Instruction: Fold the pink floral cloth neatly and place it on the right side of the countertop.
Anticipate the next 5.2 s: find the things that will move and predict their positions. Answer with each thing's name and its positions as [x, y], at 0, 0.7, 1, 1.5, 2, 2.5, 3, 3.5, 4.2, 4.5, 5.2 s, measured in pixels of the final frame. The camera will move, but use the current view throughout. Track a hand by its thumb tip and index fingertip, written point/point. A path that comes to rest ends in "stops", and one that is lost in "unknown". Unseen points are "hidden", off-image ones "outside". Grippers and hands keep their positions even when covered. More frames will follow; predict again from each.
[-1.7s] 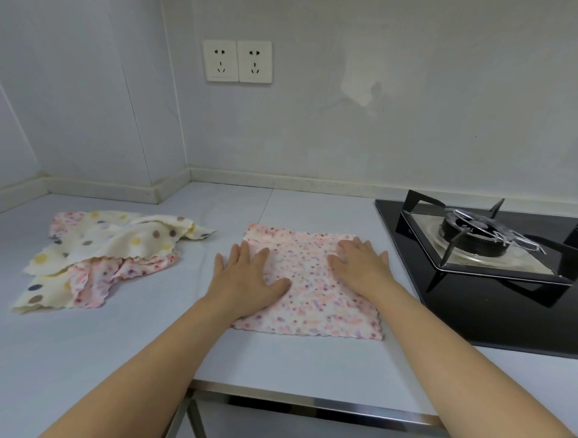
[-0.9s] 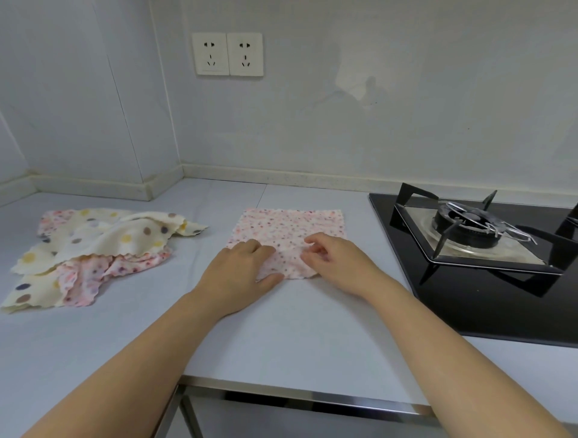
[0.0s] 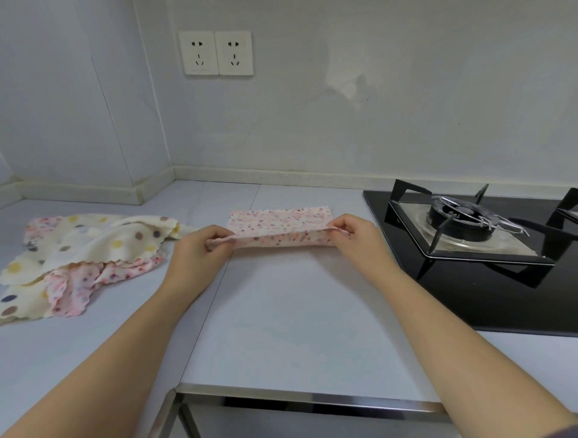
pink floral cloth: [282, 230] [293, 270] [295, 272] [301, 269] [291, 258] [293, 254] [284, 234] [292, 268] [285, 261] [282, 263] [287, 262]
left hand: [230, 241]/[235, 242] [227, 245]/[214, 253] [229, 246]/[217, 258] [245, 253]/[240, 236] [236, 239]/[232, 228] [231, 227]/[230, 226] [208, 201]/[213, 205] [217, 229]/[213, 224] [269, 268]/[266, 235] [257, 267]/[247, 237] [249, 252]/[242, 255]
right hand: [328, 233]/[325, 234] [346, 245]/[357, 246] [351, 251]/[364, 251] [346, 241]/[351, 240] [340, 231]/[347, 237] [342, 218]/[347, 223] [350, 212]/[347, 210] [344, 223]/[348, 222] [298, 264]/[301, 237] [309, 258]/[307, 236] [325, 247]/[319, 242]

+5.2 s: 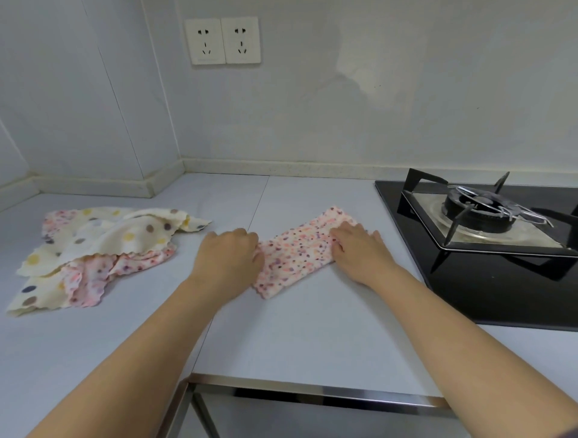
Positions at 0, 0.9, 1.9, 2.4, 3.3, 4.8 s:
pink floral cloth: [296, 254] [298, 265] [297, 270] [292, 267] [298, 240] [301, 245]
left hand: [259, 244]/[251, 247] [285, 248]/[281, 230] [296, 246]/[289, 219] [279, 301]/[273, 303] [272, 234]/[266, 253] [292, 228]/[288, 219]
right hand: [335, 239]/[329, 234] [310, 255]/[306, 232] [326, 229]/[316, 216] [338, 301]/[303, 282] [317, 223]/[321, 237] [308, 232]/[310, 234]

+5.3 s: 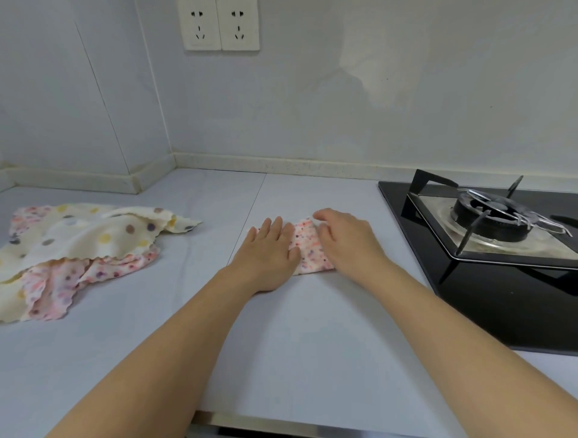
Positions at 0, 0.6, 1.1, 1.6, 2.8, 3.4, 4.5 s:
pink floral cloth: [304, 247] [296, 249] [307, 237] [308, 216] [316, 227] [309, 237] outside
left hand: [294, 245]/[288, 220] [282, 230]/[278, 232] [305, 258]/[293, 242] [293, 213]/[289, 214] [290, 194]/[291, 220] [273, 201]/[268, 226] outside
right hand: [324, 220]/[315, 212] [336, 242]/[299, 225] [335, 242]/[316, 232] [327, 220]/[327, 219] [353, 195]/[350, 216] [342, 205]/[339, 222] outside

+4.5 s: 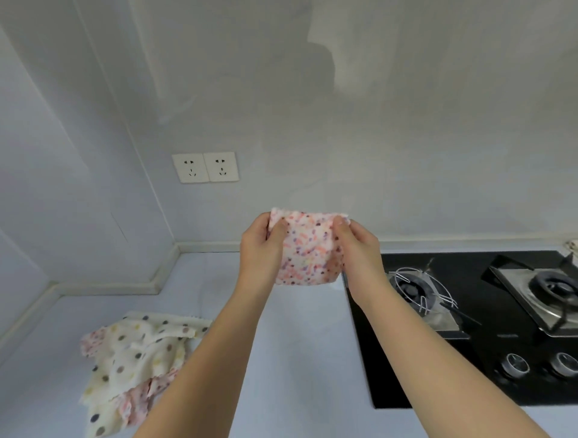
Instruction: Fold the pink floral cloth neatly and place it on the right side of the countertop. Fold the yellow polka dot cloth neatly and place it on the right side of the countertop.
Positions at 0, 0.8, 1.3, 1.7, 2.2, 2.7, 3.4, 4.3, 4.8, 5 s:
pink floral cloth: [308, 247] outside outside outside outside outside outside outside hidden hidden
left hand: [282, 222]/[287, 228] outside outside outside outside outside outside outside [491, 303]/[470, 285] [419, 317]/[398, 303]
right hand: [333, 216]/[326, 234] outside outside outside outside outside outside outside [505, 282]/[482, 263] [438, 287]/[417, 273]

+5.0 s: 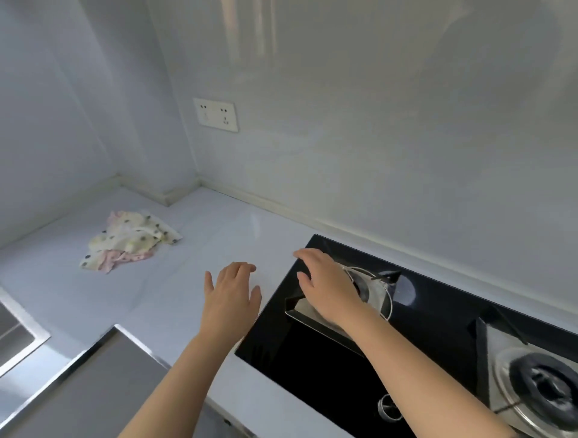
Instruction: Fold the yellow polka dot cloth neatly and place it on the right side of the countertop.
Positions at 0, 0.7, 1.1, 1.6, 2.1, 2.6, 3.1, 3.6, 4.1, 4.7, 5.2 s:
yellow polka dot cloth: [129, 235] [129, 235] [127, 230] [173, 243] [193, 262] [184, 292] [191, 272] [190, 265] [190, 263] [191, 263] [192, 280]
left hand: [255, 281]/[253, 264] [140, 253]/[144, 242] [137, 235]/[141, 234] [154, 249]/[156, 233] [191, 272]/[195, 271] [168, 267]/[171, 268] [171, 293]/[188, 277] [177, 269]/[175, 269] [169, 256]/[169, 261] [166, 256]/[167, 259] [168, 253]/[164, 261]
right hand: [298, 269]/[292, 249] [173, 245]/[174, 236] [173, 232]/[174, 232] [211, 237]/[206, 236] [217, 276]/[211, 275] [206, 275]/[208, 281] [217, 280]/[222, 271] [195, 286]/[201, 268] [203, 285]/[204, 267] [226, 272]/[219, 272] [234, 275]/[230, 288]

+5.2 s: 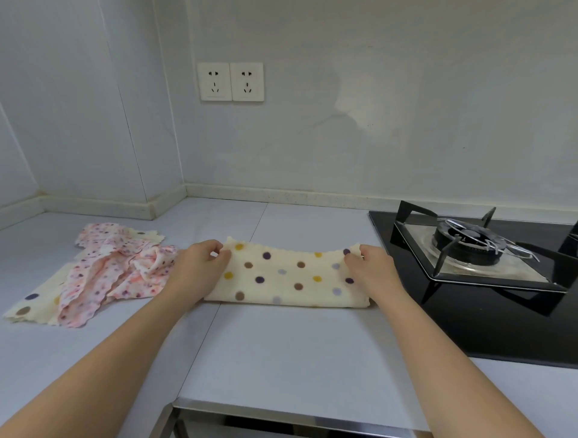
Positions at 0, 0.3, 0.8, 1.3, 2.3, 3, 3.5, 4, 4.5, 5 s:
yellow polka dot cloth: [287, 277] [285, 284] [284, 283] [277, 283] [295, 287] [289, 274] [296, 264] [307, 273] [318, 275] [305, 267]
left hand: [225, 249]/[225, 262] [219, 260]/[219, 269] [209, 261]/[212, 265] [225, 260]/[222, 249] [284, 312]/[283, 304] [247, 282]/[266, 259] [266, 247]/[255, 261] [275, 251]/[277, 245] [313, 276]/[306, 275] [308, 288]/[305, 278]
right hand: [349, 251]/[362, 264] [348, 254]/[358, 269] [347, 256]/[350, 267] [319, 247]/[319, 230] [331, 266]/[312, 256] [308, 268]/[301, 266] [326, 258]/[333, 273] [335, 260]/[339, 266] [341, 256]/[341, 267] [354, 276]/[323, 264]

